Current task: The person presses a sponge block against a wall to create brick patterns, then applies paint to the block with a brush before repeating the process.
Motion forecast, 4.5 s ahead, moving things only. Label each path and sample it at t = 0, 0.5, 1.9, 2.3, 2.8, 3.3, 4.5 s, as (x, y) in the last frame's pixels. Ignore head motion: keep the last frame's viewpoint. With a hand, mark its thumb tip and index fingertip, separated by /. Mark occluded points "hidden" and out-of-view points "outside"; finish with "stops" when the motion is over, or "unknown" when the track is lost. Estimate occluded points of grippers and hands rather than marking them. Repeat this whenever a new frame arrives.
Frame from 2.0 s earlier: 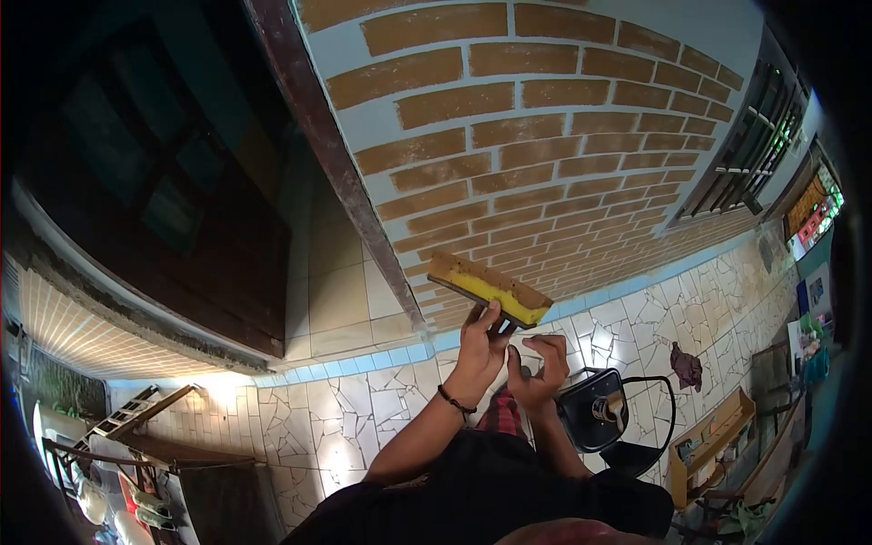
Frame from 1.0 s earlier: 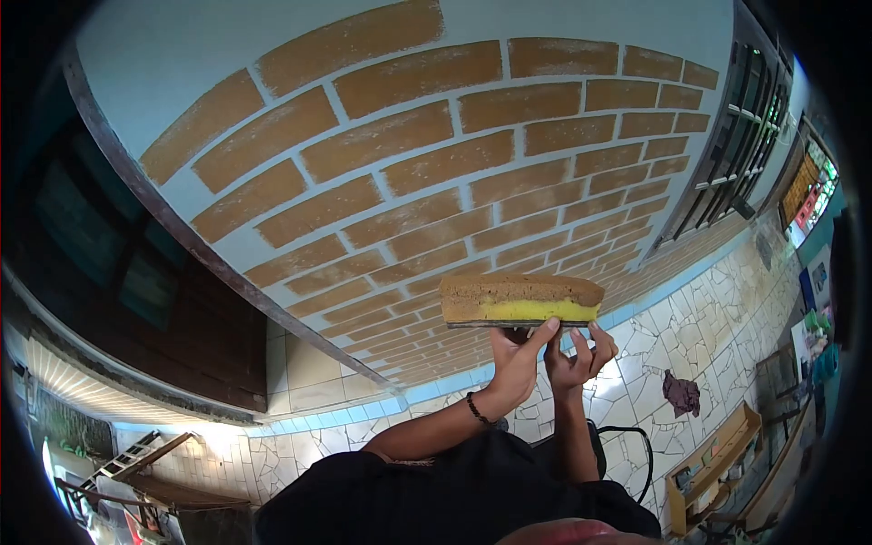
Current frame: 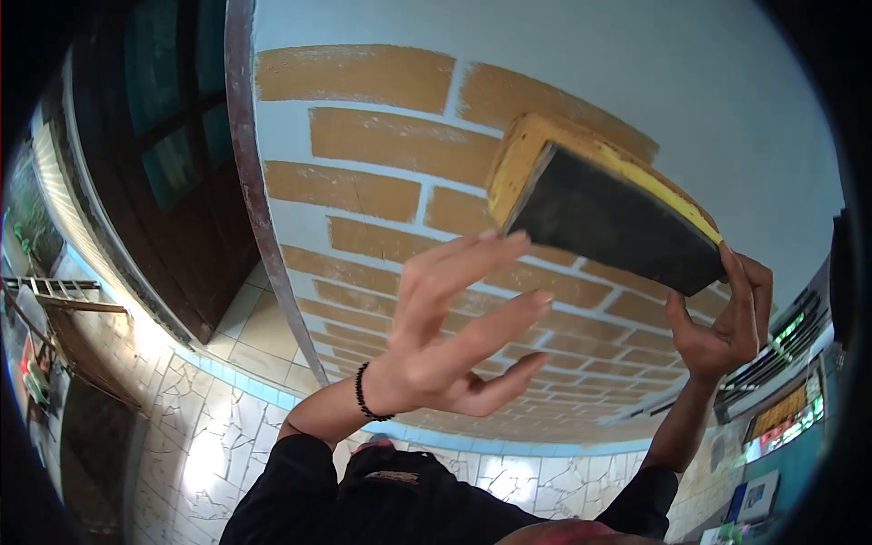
yellow sponge block with black backing: (606, 207) (558, 130) (558, 133) (579, 137) (594, 140) stops
left hand: (528, 350)/(541, 300) (517, 260)/(516, 203) (516, 239)/(528, 162) (517, 232)/(539, 150) (539, 227)/(559, 164) (558, 225)/(590, 169) (579, 220)/(620, 181)
right hand: (686, 287)/(725, 241) (655, 219)/(673, 157) (637, 206)/(664, 167) (613, 219)/(650, 201) (599, 249)/(628, 218) (584, 251)/(609, 211) (543, 326)/(559, 312)

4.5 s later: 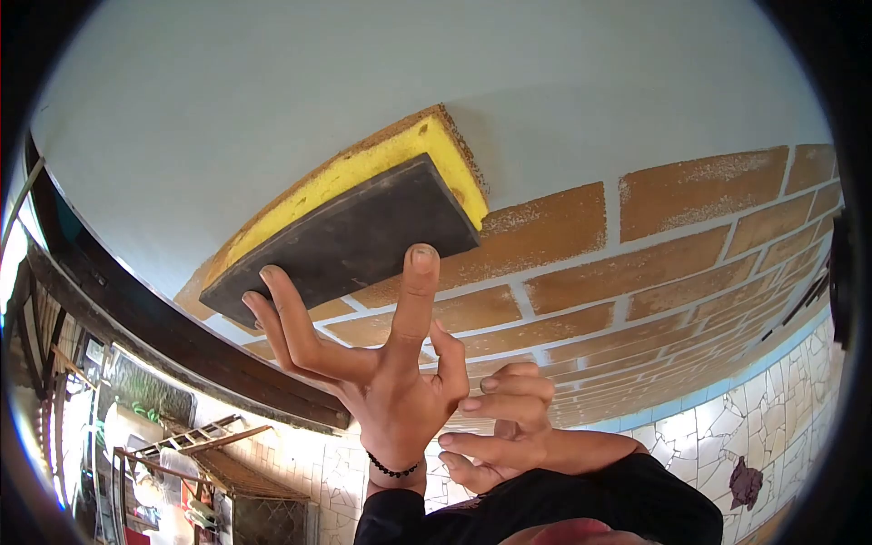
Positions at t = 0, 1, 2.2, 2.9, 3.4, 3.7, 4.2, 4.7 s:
yellow sponge block with black backing: (347, 218) (331, 219) (290, 239) (282, 243) (284, 276) (263, 339) (391, 529) outside
left hand: (422, 318)/(410, 247) (407, 303)/(319, 249) (335, 332)/(299, 251) (332, 341)/(272, 275) (309, 311)/(257, 293) (296, 347)/(217, 350) outside/(390, 526) outside
right hand: (444, 449)/(443, 440) (364, 378)/(400, 233) (317, 357)/(348, 216) (345, 329)/(343, 230) (443, 517)/(451, 514) (501, 542)/(510, 534) outside outside

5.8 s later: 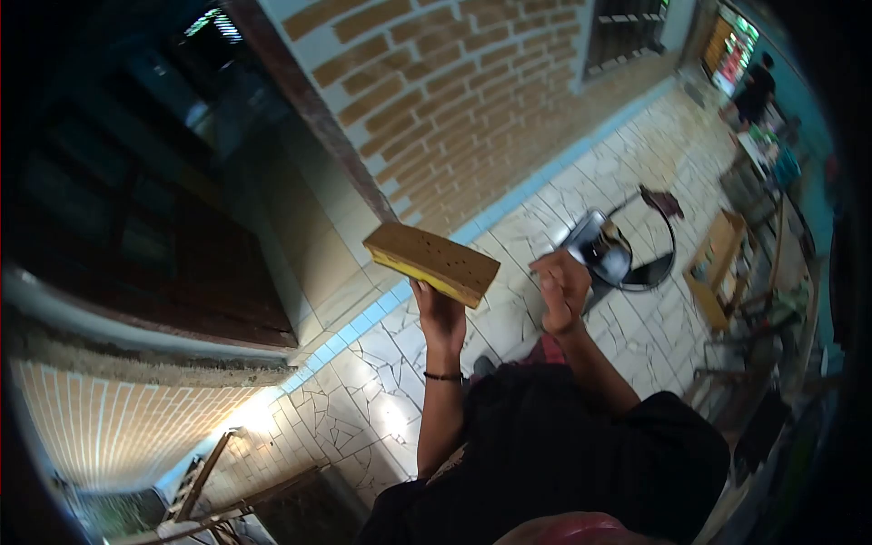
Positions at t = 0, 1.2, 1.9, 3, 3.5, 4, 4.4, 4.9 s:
yellow sponge block with black backing: (432, 264) (588, 186) (604, 166) (584, 187) (574, 187) (578, 193) (583, 194) (588, 194)
paintbrush: (609, 238) (609, 238) (609, 238) (625, 221) (620, 220) stops
left hand: (422, 283)/(419, 260) (582, 187)/(590, 184) (594, 155)/(599, 161) (576, 180)/(576, 183) (566, 180)/(566, 183) (570, 185)/(569, 189) (576, 187)/(575, 190) (581, 187)/(581, 190)
right hand: (543, 274)/(534, 268) (624, 231)/(624, 231) (626, 241)/(625, 248) (635, 223)/(635, 226) (626, 218)/(628, 220) (620, 225)/(621, 227) stops

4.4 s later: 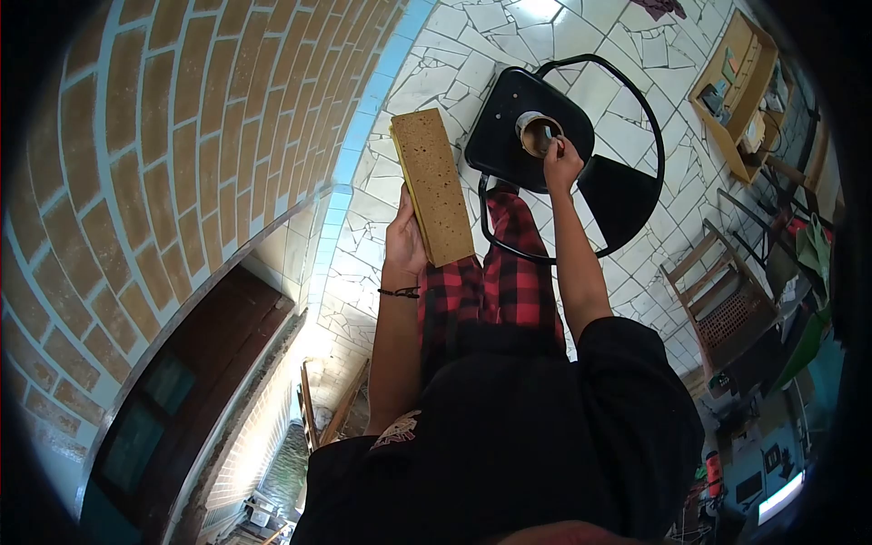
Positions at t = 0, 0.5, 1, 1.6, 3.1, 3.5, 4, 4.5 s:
yellow sponge block with black backing: (432, 187) (440, 187) (441, 188) (447, 186) (457, 183) (464, 182) (492, 168) (508, 164)
paintbrush: (548, 136) (550, 135) (557, 140) (561, 142) (559, 152) (556, 150) (566, 150) (596, 143)
left hand: (406, 195)/(417, 174) (415, 195)/(427, 172) (417, 197)/(427, 173) (423, 194)/(433, 171) (433, 189)/(446, 168) (440, 189)/(452, 168) (468, 169)/(481, 153) (485, 164)/(499, 148)
right hand: (555, 139)/(559, 135) (555, 136)/(559, 132) (568, 147)/(575, 144) (588, 140)/(590, 141) (591, 148)/(588, 154) (588, 152)/(580, 153) (598, 152)/(585, 156) (628, 142)/(618, 151)

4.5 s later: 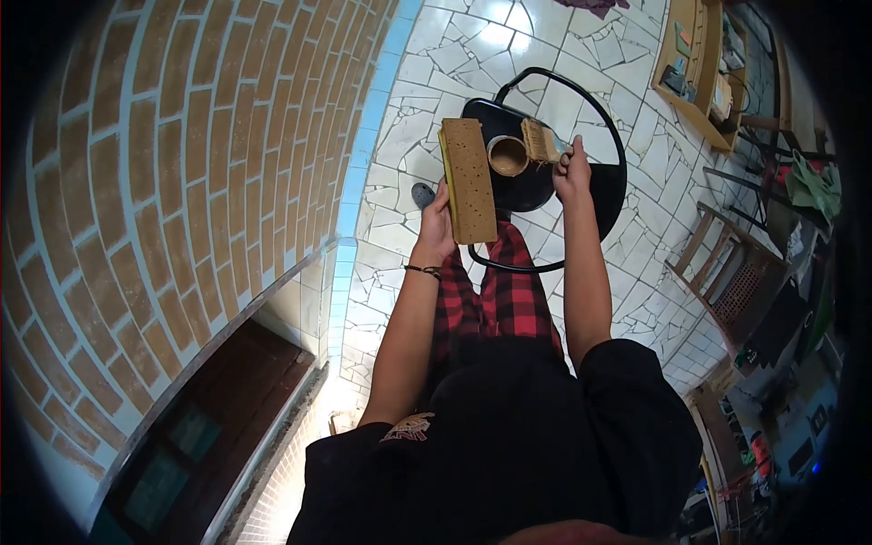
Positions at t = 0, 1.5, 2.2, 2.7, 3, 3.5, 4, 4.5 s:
yellow sponge block with black backing: (467, 181) (290, 401) (275, 438) (288, 439) (299, 437) (299, 427) stops
paintbrush: (549, 146) (263, 415) (284, 460) (279, 459) (258, 452) (304, 484) (304, 485) (282, 482)
left hand: (446, 185)/(459, 169) (289, 413)/(286, 395) (282, 444)/(275, 435) (291, 446)/(283, 434) (299, 444)/(294, 432) (301, 434)/(296, 422) stops
right hand: (580, 137)/(572, 148) (240, 424)/(250, 413) (267, 468)/(256, 462) (265, 469)/(255, 461) (244, 467)/(231, 457) (274, 484)/(261, 477) (274, 484)/(263, 478) (257, 485)/(245, 478)

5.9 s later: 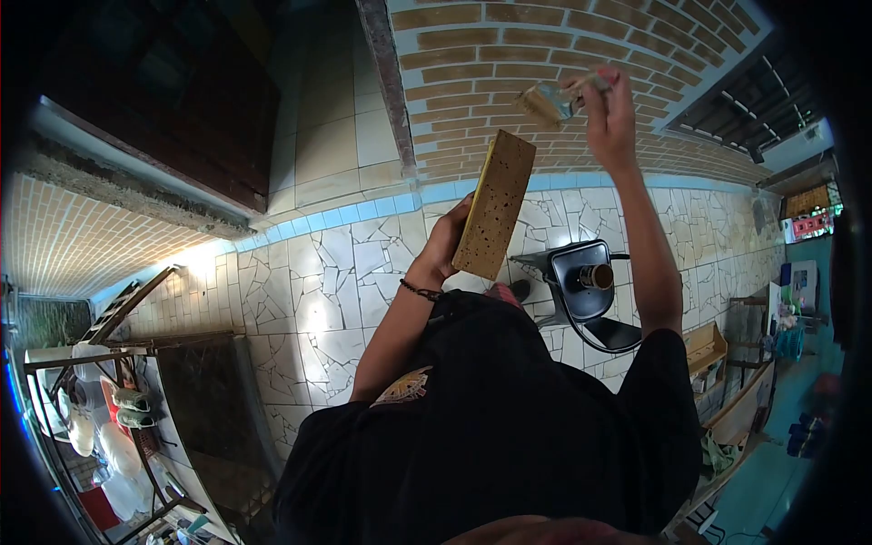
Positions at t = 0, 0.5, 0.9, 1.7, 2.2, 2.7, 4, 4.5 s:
yellow sponge block with black backing: (495, 206) (479, 200) (471, 195) (472, 202) (457, 206) (501, 211) (592, 185) (611, 191)
paintbrush: (561, 99) (518, 160) (505, 201) (499, 186) (460, 202) (541, 167) (605, 280) (596, 283)
left hand: (472, 200)/(493, 189) (455, 200)/(478, 191) (450, 199)/(471, 188) (449, 201)/(468, 187) (430, 207)/(451, 196) (476, 202)/(499, 200) (589, 186)/(595, 188) (609, 191)/(612, 197)
right hand: (586, 87)/(583, 76) (540, 176)/(547, 166) (531, 219)/(535, 216) (528, 149)/(523, 132) (474, 221)/(467, 218) (569, 138)/(571, 120) (609, 299)/(605, 295) (595, 301)/(588, 300)

